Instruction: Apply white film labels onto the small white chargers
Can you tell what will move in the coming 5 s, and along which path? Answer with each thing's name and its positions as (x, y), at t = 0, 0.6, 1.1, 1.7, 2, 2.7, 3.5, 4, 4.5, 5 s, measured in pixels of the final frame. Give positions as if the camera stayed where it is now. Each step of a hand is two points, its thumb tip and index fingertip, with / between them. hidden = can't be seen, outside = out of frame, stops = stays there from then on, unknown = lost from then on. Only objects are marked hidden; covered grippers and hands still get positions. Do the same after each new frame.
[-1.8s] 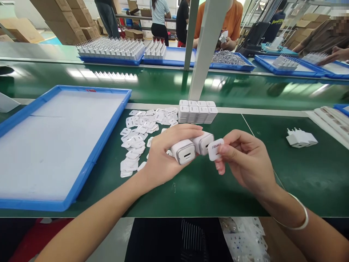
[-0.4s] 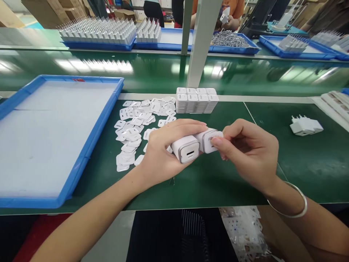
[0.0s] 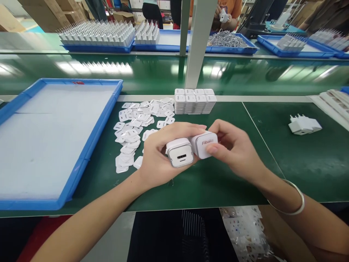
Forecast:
white charger: (203, 144) (195, 137) (50, 155) (66, 164) (53, 168) stops
white charger: (179, 152) (182, 145) (34, 164) (57, 155) (92, 178) (176, 133) (191, 151) stops
white film label: (207, 145) (203, 138) hidden hidden hidden hidden hidden hidden hidden hidden
white film label: hidden hidden hidden (142, 168) (144, 167) (206, 131) (197, 156) (196, 156) (197, 155) (196, 153)
left hand: (207, 155)/(210, 136) (210, 153)/(206, 132) (62, 164)/(47, 163) (54, 171)/(55, 159) (121, 180)/(114, 162) (197, 138)/(190, 134) (204, 150)/(201, 146) (202, 150)/(200, 147) stops
right hand: (202, 146)/(221, 147) (200, 134)/(208, 145) (183, 145)/(187, 144) (143, 177)/(136, 166) (145, 170)/(143, 164) (207, 130)/(202, 116) (199, 156)/(203, 149) (195, 161)/(202, 151) (194, 157)/(203, 154) (198, 152)/(203, 154)

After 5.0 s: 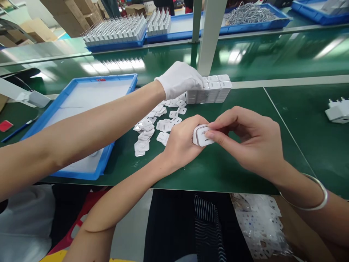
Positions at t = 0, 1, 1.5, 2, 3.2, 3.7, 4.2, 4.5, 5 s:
white charger: (201, 135) (201, 137) (201, 144) (202, 150) hidden (91, 121) (100, 114) stops
pair of white chargers: (339, 111) (339, 111) (339, 111) (339, 111) (342, 105) (337, 108) (332, 110) (239, 119) (205, 127)
white film label: (205, 135) (203, 137) (203, 144) (203, 150) hidden hidden hidden hidden hidden
small stack of white labels: hidden hidden hidden hidden hidden hidden hidden (180, 145) (194, 131)
left hand: (214, 135)/(209, 133) (211, 140)/(205, 140) (214, 151)/(210, 148) (218, 155)/(213, 151) unknown
right hand: (207, 135)/(212, 137) (201, 136)/(203, 133) (213, 128)/(212, 142) (218, 128)/(209, 140) (340, 101)/outside unknown

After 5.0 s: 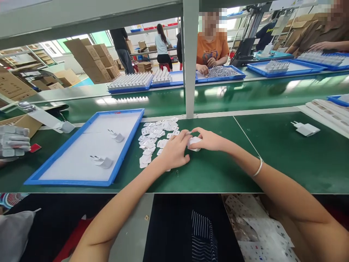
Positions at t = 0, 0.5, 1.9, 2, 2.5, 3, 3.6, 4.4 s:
pair of white chargers: (194, 143) (193, 149) (184, 140) (184, 140) (184, 142) stops
small stack of white labels: (184, 144) (192, 137) (181, 129) (182, 129) (183, 130) (184, 131) stops
left hand: (188, 152)/(193, 139) (198, 156)/(199, 145) (191, 144)/(189, 134) (191, 144)/(189, 134) (191, 145)/(189, 135) (191, 145)/(190, 135) stops
right hand: (190, 148)/(192, 133) (195, 135)/(193, 135) (196, 139)/(201, 144) (196, 138)/(200, 143) (196, 139)/(200, 144) stops

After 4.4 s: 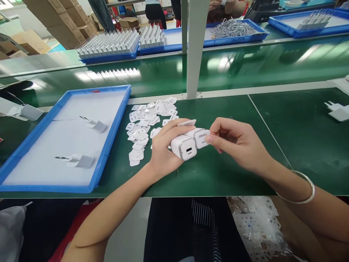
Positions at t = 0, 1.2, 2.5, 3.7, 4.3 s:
pair of white chargers: (191, 143) (196, 154) (192, 143) (193, 145) (195, 147)
small stack of white labels: (188, 123) (197, 134) (191, 124) (194, 126) (196, 128)
white film label: (203, 138) (208, 152) (201, 133) (202, 135) (206, 140)
left hand: (199, 145)/(198, 131) (207, 164)/(208, 144) (197, 143)/(198, 132) (200, 146)/(202, 135) (203, 149)/(204, 135)
right hand: (203, 139)/(214, 144) (202, 132)/(208, 134) (195, 149)/(204, 149) (196, 147)/(210, 153) (193, 149)/(217, 143)

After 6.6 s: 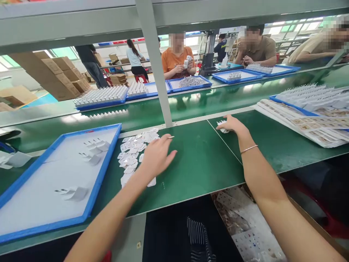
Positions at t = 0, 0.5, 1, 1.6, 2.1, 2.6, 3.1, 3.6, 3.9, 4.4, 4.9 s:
pair of white chargers: (223, 127) (182, 154) (177, 152) (175, 156) (175, 156) (170, 150) (169, 151) stops
small stack of white labels: (170, 137) (183, 147) (174, 141) (177, 146) (177, 144) (171, 140) stops
white film label: hidden hidden hidden hidden (179, 144) (182, 137) (177, 148) (177, 150) stops
left hand: (174, 150)/(172, 141) (184, 158)/(188, 147) (182, 158)/(179, 145) (183, 165)/(183, 152) (184, 165)/(183, 151) (179, 157)/(177, 145) (177, 154)/(177, 145) (179, 156)/(178, 145) (179, 156)/(179, 146) (181, 156)/(179, 146) (182, 157)/(179, 146)
right hand: (214, 130)/(222, 119) (178, 157)/(180, 146) (184, 161)/(175, 149) (180, 162)/(179, 147) (179, 143)/(181, 146) (181, 140)/(182, 137) (178, 149)/(177, 143) (176, 151)/(177, 145) (176, 152)/(178, 143) (177, 151)/(180, 145) (177, 151)/(180, 148)

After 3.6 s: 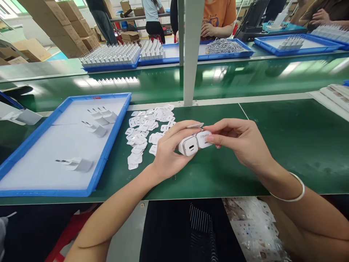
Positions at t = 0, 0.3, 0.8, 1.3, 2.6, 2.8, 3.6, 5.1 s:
white film label: hidden hidden hidden hidden (215, 122) (197, 145) (196, 146) (193, 145)
right hand: (204, 141)/(206, 132) (202, 142)/(206, 129) (203, 140)/(208, 133) (204, 141)/(209, 137) (211, 124)/(214, 131) (198, 145)/(205, 152) (193, 148)/(206, 154) (195, 144)/(207, 152)

